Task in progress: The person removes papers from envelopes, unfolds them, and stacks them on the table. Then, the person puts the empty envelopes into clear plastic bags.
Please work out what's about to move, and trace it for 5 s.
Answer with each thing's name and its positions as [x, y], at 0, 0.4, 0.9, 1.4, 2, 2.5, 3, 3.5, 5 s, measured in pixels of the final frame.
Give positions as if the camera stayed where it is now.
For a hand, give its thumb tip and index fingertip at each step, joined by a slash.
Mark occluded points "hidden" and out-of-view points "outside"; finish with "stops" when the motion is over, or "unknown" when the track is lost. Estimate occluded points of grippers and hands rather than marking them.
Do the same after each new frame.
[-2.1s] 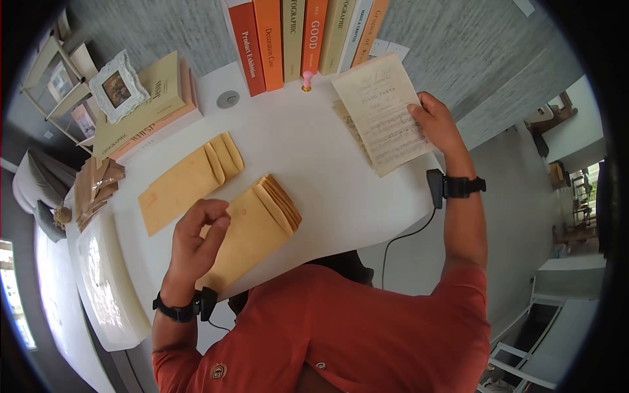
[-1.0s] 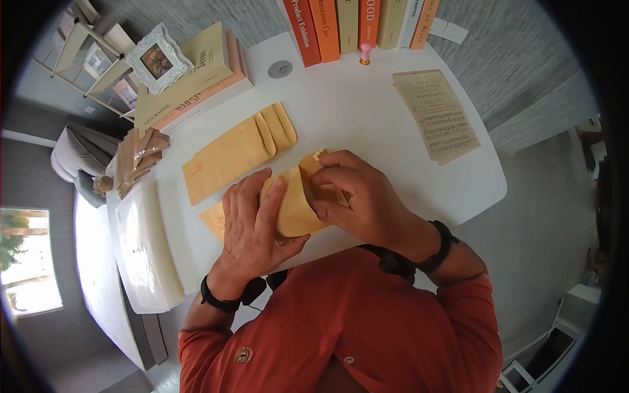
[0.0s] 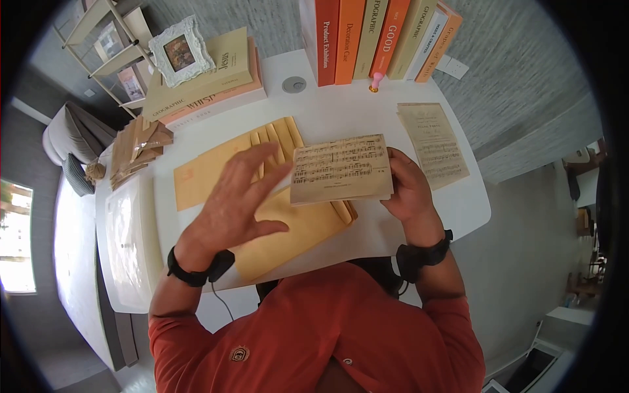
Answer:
tan sheet music with bold notes: [341, 169] [339, 181] [341, 195] [336, 234] [480, 144] [445, 153] stops
greenish sheet music: hidden hidden hidden hidden hidden hidden hidden [350, 199] [323, 198]
yellow envelope: [285, 232] [285, 232] [285, 232] [285, 232] [285, 232] [307, 212] [303, 214] [296, 208] [226, 175]
left hand: [282, 227]/[290, 164] [304, 214]/[313, 185] [296, 198]/[316, 180] [335, 268]/[345, 241] [297, 249]/[301, 190] [306, 255]/[301, 189] [297, 250]/[297, 198] [292, 244]/[305, 190] [274, 173]/[285, 150]
right hand: [383, 158]/[373, 155] [365, 175]/[348, 163] [358, 206]/[339, 187] [391, 211]/[366, 142] [479, 139]/[476, 138] [456, 138]/[463, 131] [334, 219]/[335, 199] [341, 205]/[339, 198] [351, 197]/[356, 201]

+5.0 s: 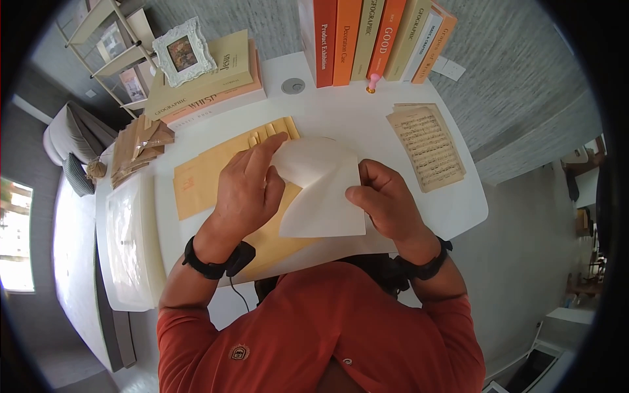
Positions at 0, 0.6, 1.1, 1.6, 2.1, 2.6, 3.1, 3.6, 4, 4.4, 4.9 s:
greenish sheet music: [319, 187] [327, 211] [443, 139] [434, 140] [434, 140] [434, 140] [434, 140] [434, 140] [434, 140] hidden hidden
beige sheet music: hidden hidden hidden hidden hidden [357, 161] [350, 172] [357, 219] [359, 214] [443, 141] [428, 144]
yellow envelope: [275, 241] [275, 241] [275, 241] [295, 205] [292, 200] [246, 171] [231, 164] stops
yellow envelope: hidden hidden hidden hidden hidden [292, 229] [292, 229] [292, 229] [292, 229] [283, 208] [281, 207]
left hand: [272, 168]/[284, 145] [324, 205]/[320, 182] [302, 250]/[301, 188] [302, 249]/[300, 184] [297, 234]/[294, 178] [244, 213]/[249, 145] [338, 215]/[348, 162] [298, 171]/[321, 164] [319, 191]/[331, 163] [281, 227]/[267, 197] [294, 234]/[280, 180]
right hand: [348, 191]/[352, 195] [369, 197]/[354, 178] [464, 136]/[462, 140] [408, 171]/[411, 158] [334, 204]/[330, 192] [395, 158]/[390, 156] [376, 160]/[370, 161] [412, 198]/[376, 190] [407, 190]/[388, 180] [469, 134]/[462, 129] [451, 140]/[456, 137]

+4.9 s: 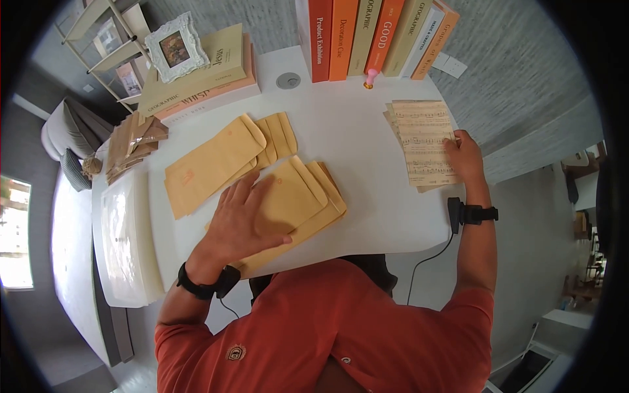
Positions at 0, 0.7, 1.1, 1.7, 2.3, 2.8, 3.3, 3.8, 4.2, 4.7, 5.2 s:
pale sheet music with bold title: hidden hidden [323, 191] [329, 177] [322, 202] [333, 190] [338, 205] [332, 210] [350, 255] [437, 137] [429, 146]
yellow envelope: [270, 206] [277, 209] [265, 204] [213, 165] stops
yellow envelope: hidden hidden hidden [274, 245] [274, 245] [274, 245] [274, 245] [274, 245] [274, 245] [274, 245] [296, 208]
left hand: [284, 233]/[270, 179] [284, 247]/[275, 186] [271, 237]/[276, 174] [312, 232]/[317, 170] [282, 186]/[293, 154] [301, 223]/[313, 208] [307, 212]/[301, 203] [297, 195]/[301, 172] [321, 241]/[347, 245] [296, 244]/[290, 181] [296, 251]/[302, 188]
right hand: [449, 139]/[455, 136] [321, 204]/[319, 193] [342, 191]/[338, 186] [363, 167]/[359, 172] [352, 194]/[357, 199] [366, 177]/[361, 180] [371, 178]/[365, 182] [389, 246]/[382, 219] [385, 229]/[349, 195] [462, 133]/[459, 128] [386, 189]/[387, 176]

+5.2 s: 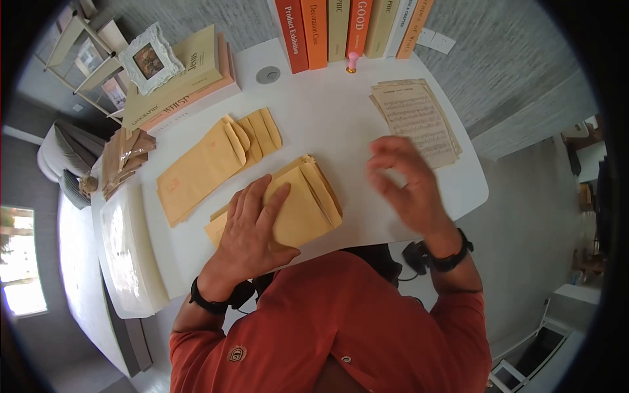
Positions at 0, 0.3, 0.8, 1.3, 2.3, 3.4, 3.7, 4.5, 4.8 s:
pinkish sheet music: hidden hidden [318, 178] [332, 157] [324, 199] [333, 209] [330, 213] [319, 253] [307, 179]
yellow envelope: [275, 209] [277, 214] [228, 193] [203, 160] [199, 169] stops
left hand: [288, 250]/[286, 186] [286, 244]/[280, 188] [239, 233]/[235, 166] [215, 182]/[212, 132] [301, 203]/[310, 179] [300, 221]/[296, 211] [301, 229]/[299, 220] [287, 236]/[295, 228] [224, 176]/[236, 127]
right hand: [374, 178]/[373, 164] [323, 206]/[321, 187] [364, 173]/[362, 171] [378, 146]/[372, 145] [343, 184]/[349, 182] [355, 188]/[340, 177] [358, 186]/[341, 177] [357, 207]/[322, 163] [358, 162]/[343, 132]

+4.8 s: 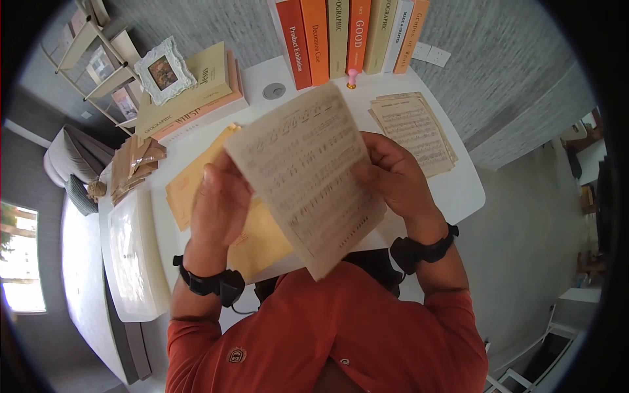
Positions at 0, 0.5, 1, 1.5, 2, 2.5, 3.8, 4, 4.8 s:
pinkish sheet music: [310, 177] [309, 166] [413, 133] stops
tan printed text sheet: hidden hidden hidden hidden hidden [335, 169] [329, 189] [327, 196] [304, 258]
yellow envelope: [260, 239] [260, 239] [280, 212] [281, 214] [274, 212] [211, 176] stops
left hand: [237, 175]/[247, 135] [285, 168]/[286, 144] [308, 241]/[292, 183] [299, 239]/[294, 182] [300, 236]/[305, 186] [248, 202]/[254, 146] [287, 221]/[287, 209] [283, 219]/[279, 208] [279, 196]/[282, 199]
right hand: [355, 165]/[342, 140] [351, 169]/[345, 162] [439, 126]/[439, 117] [328, 207]/[326, 194] [320, 202]/[320, 196] [376, 154]/[378, 158] [368, 166]/[361, 155] [373, 164]/[366, 153] [345, 187]/[316, 184]

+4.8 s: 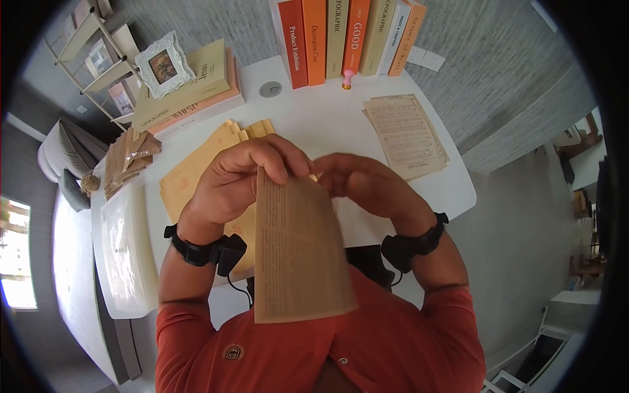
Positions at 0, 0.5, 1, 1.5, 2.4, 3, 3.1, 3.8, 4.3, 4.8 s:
tan printed text sheet: [300, 246] [409, 138] [403, 132] stops
reddish-brown printed sheet: hidden hidden hidden hidden [324, 187] [325, 197] [326, 194] [302, 176] [289, 177] [389, 163]
yellow envelope: [244, 234] [244, 234] [288, 192] [292, 191] [202, 157] stops
left hand: [277, 184]/[280, 186] [281, 243]/[279, 190] [283, 241]/[283, 180] [280, 231]/[284, 182] [260, 200]/[278, 183] [267, 216]/[285, 207] [267, 214]/[279, 204] [252, 193]/[249, 179] [235, 162]/[230, 126] [278, 221]/[271, 179]
right hand: [341, 178]/[311, 176] [437, 130]/[435, 131] [391, 161]/[393, 147] [313, 200]/[313, 188] [356, 159]/[351, 158] [345, 170]/[342, 168] [349, 174]/[344, 172] [355, 177]/[356, 171] [370, 173]/[372, 141] [423, 136]/[427, 126]

